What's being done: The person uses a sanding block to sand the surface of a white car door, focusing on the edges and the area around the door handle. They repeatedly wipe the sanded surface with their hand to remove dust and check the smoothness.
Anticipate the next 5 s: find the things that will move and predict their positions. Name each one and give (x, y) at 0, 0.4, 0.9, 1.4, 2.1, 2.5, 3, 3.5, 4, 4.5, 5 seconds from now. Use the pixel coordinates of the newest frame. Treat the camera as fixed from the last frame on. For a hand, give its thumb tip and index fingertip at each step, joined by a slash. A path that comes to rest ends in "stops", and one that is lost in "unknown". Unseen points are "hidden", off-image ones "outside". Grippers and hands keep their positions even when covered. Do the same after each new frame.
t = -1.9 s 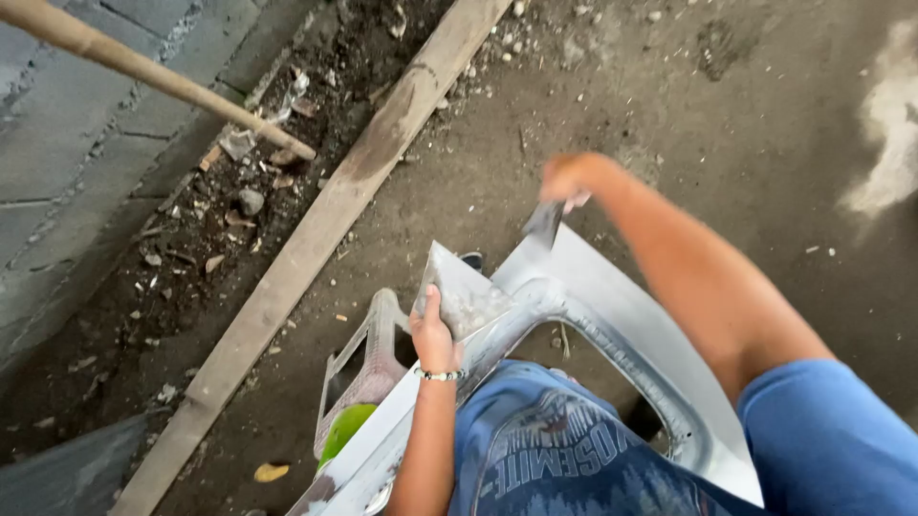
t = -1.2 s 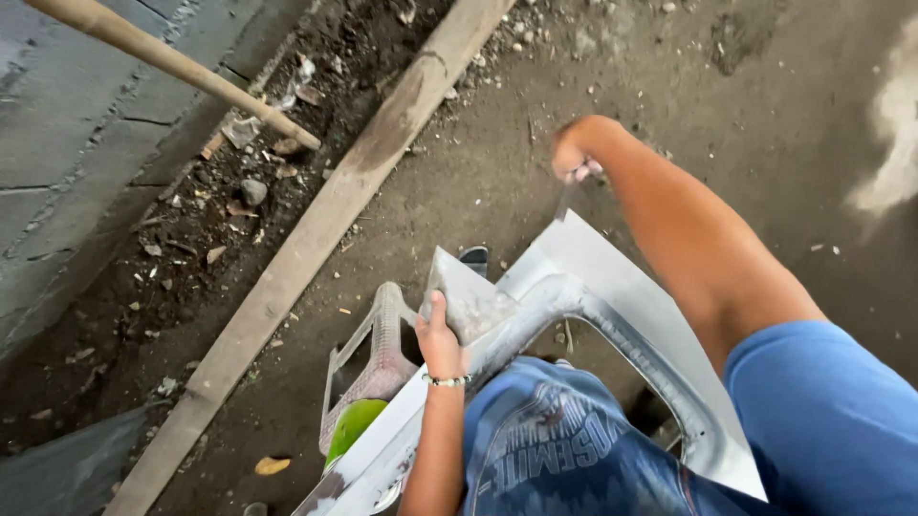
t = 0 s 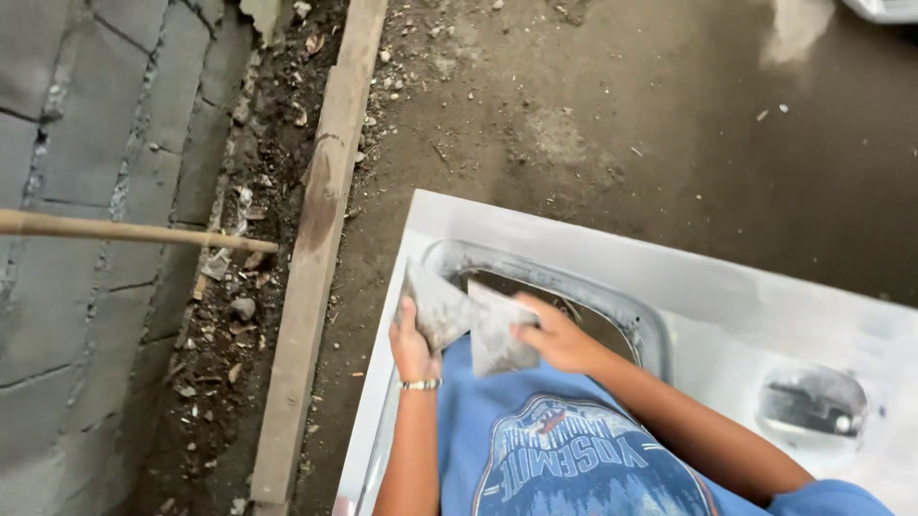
triangular metal putty scraper: (436, 305) (462, 298) (544, 322) (578, 332) (676, 379) (733, 405) (645, 356) (668, 327) (676, 295) (658, 289) (662, 282)
triangular metal putty scraper: (499, 328) (660, 338) (613, 354) (597, 405) (681, 413) (688, 404) (761, 388) (824, 378) (841, 329) (846, 328) (738, 311)
left hand: (406, 300)/(410, 292) (430, 284)/(441, 271) (527, 299)/(534, 294) (563, 312)/(566, 302) (663, 393)/(659, 376) (714, 423)/(730, 405) (632, 355)/(616, 341) (667, 303)/(657, 301) (676, 269)/(665, 285) (651, 264)/(643, 282) (656, 257)/(654, 274)
right hand: (517, 324)/(512, 306) (674, 342)/(674, 320) (618, 367)/(618, 360) (621, 405)/(616, 391) (692, 421)/(689, 391) (689, 397)/(684, 377) (774, 394)/(770, 368) (837, 379)/(842, 363) (843, 346)/(838, 325) (834, 350)/(841, 327) (736, 332)/(742, 306)

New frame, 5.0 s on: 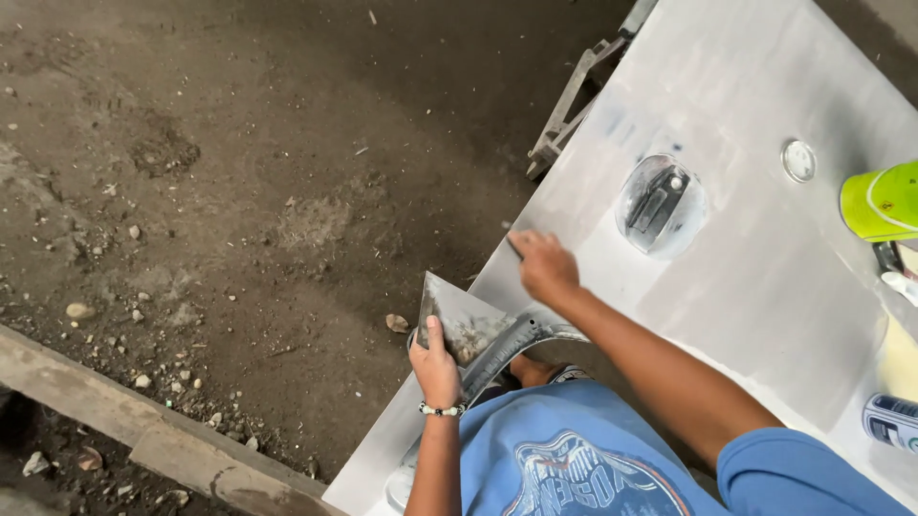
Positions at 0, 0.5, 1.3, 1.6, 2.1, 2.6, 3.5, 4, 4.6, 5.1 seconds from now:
triangular metal putty scraper: (458, 318) (453, 325) (448, 329) (452, 335) (453, 333) (447, 338) (443, 337) (446, 340) (468, 331) (461, 334)
triangular metal putty scraper: (514, 244) (587, 198) (577, 187) (568, 190) (521, 254) (572, 170) (491, 264) (597, 195) (533, 266) (601, 181)
left hand: (430, 319)/(447, 316) (425, 325)/(441, 321) (418, 331)/(435, 324) (423, 335)/(436, 327) (424, 333)/(440, 329) (417, 340)/(430, 332) (411, 338)/(428, 328) (413, 341)/(430, 334) (437, 330)/(455, 326) (431, 333)/(446, 328)
right hand: (530, 260)/(510, 235) (599, 212)/(579, 191) (593, 208)/(577, 185) (580, 207)/(566, 185) (542, 270)/(526, 242) (584, 187)/(567, 164) (514, 283)/(496, 255) (615, 215)/(593, 189) (547, 287)/(534, 258) (610, 199)/(594, 174)

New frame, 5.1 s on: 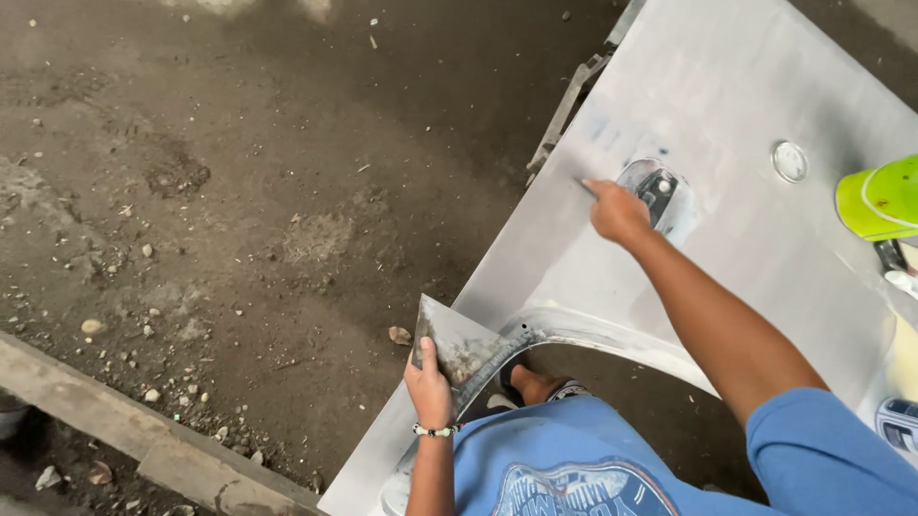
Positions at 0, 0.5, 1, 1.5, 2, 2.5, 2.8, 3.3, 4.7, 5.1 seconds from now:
triangular metal putty scraper: (455, 340) (456, 344) (431, 345) (412, 364) (406, 375) (446, 368) (472, 364) (444, 425) (442, 485) (429, 483)
triangular metal putty scraper: (588, 188) (543, 239) (530, 283) (497, 281) (478, 336) (522, 360) (543, 386) (559, 334) (424, 281) (434, 279)
left hand: (424, 339)/(440, 334) (423, 342)/(439, 333) (401, 347)/(414, 337) (379, 371)/(394, 358) (374, 384)/(387, 369) (425, 372)/(423, 357) (451, 368)/(447, 351) (422, 443)/(414, 418) (427, 509)/(408, 490) (410, 514)/(398, 489)
right hand: (597, 205)/(581, 181) (558, 258)/(543, 232) (546, 303)/(530, 278) (510, 301)/(495, 270) (495, 350)/(471, 327) (533, 362)/(512, 340) (555, 380)/(530, 358) (564, 320)/(555, 303) (421, 267)/(421, 258) (431, 267)/(430, 255)

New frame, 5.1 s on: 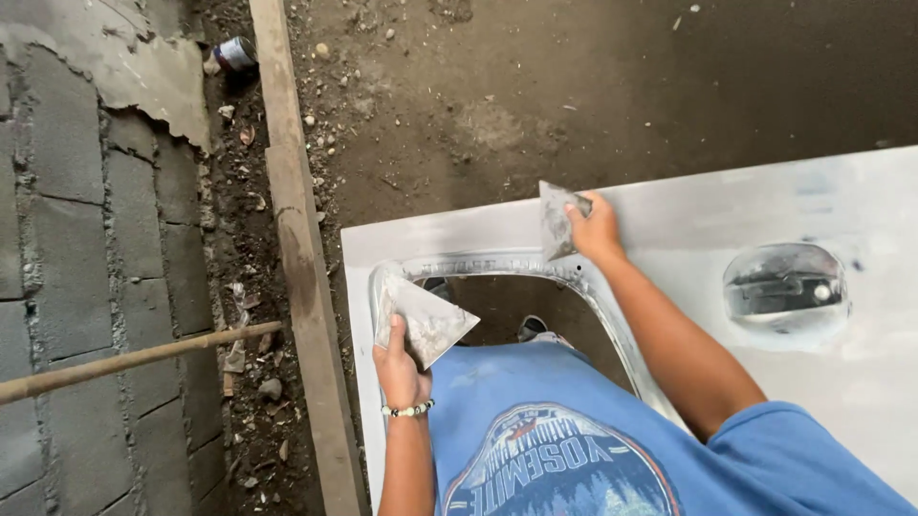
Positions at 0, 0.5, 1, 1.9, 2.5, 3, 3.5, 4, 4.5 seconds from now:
triangular metal putty scraper: (425, 320) (426, 321) (430, 320) (425, 322) (403, 337) (400, 347) (373, 320) (402, 359) (381, 388)
triangular metal putty scraper: (561, 219) (595, 223) (592, 227) (582, 249) (531, 229) (535, 250) (476, 311) (455, 334) (427, 292)
left hand: (396, 318)/(402, 302) (400, 318)/(406, 305) (403, 315)/(404, 298) (398, 320)/(402, 306) (373, 339)/(378, 325) (371, 349)/(374, 335) (353, 335)/(344, 330) (406, 371)/(399, 354) (368, 401)/(377, 388)
right hand: (569, 207)/(576, 201) (605, 207)/(620, 202) (596, 212)/(613, 205) (588, 232)/(602, 221) (533, 217)/(539, 204) (537, 235)/(532, 232) (480, 302)/(473, 286) (454, 330)/(445, 303) (443, 282)/(426, 289)

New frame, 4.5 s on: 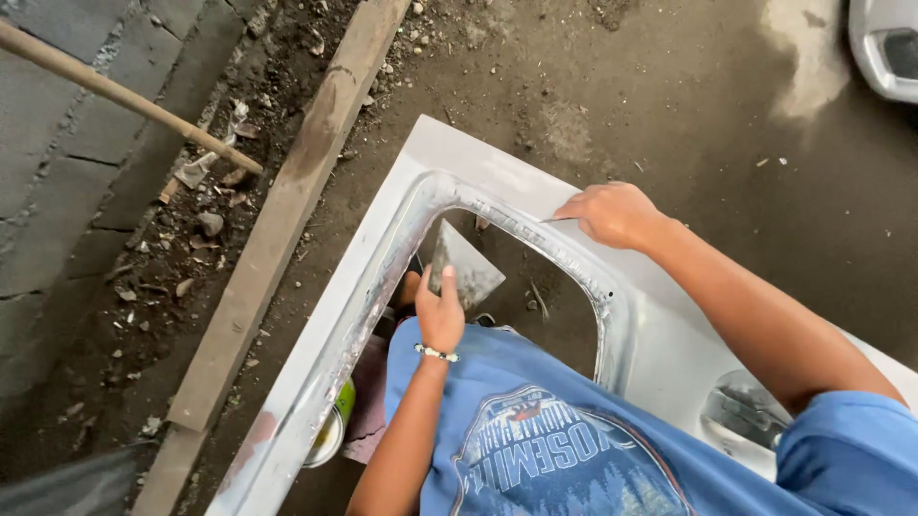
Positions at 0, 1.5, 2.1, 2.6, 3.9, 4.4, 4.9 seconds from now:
triangular metal putty scraper: (462, 267) (458, 282) (461, 282) (460, 286) (451, 253) (457, 251) (459, 250)
triangular metal putty scraper: (559, 219) (601, 233) (556, 198) (489, 178) (524, 199) (572, 224) (612, 256)
left hand: (448, 268)/(453, 265) (441, 282)/(446, 276) (444, 280)/(446, 273) (438, 284)/(439, 275) (429, 249)/(426, 242) (435, 246)/(436, 238) (439, 245)/(441, 236)
right hand: (584, 221)/(559, 216) (616, 261)/(580, 257) (573, 211)/(543, 216) (510, 178)/(483, 185) (542, 224)/(512, 232) (589, 254)/(557, 256) (628, 288)/(595, 284)

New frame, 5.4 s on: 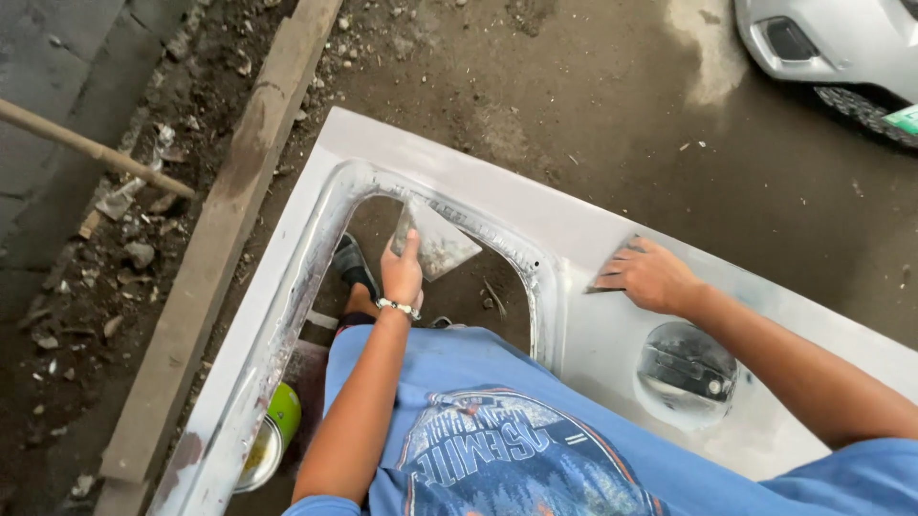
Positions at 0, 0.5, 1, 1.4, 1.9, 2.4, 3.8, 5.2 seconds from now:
triangular metal putty scraper: (432, 239) (546, 241) (569, 238) (528, 229) (505, 233) (485, 226) (411, 205) (384, 189)
triangular metal putty scraper: (615, 265) (605, 276) (576, 338) (648, 305) (632, 252) (615, 219) (519, 153) (471, 110)
left hand: (412, 233)/(411, 226) (536, 227)/(536, 212) (559, 220)/(558, 204) (518, 211)/(521, 204) (493, 218)/(494, 213) (472, 211)/(474, 204) (393, 198)/(379, 188) (366, 183)/(361, 172)
right hand: (631, 283)/(600, 283) (613, 281)/(615, 253) (588, 348)/(579, 322) (659, 306)/(657, 305) (648, 252)/(650, 249) (629, 218)/(627, 218) (528, 146)/(528, 148) (480, 107)/(479, 107)

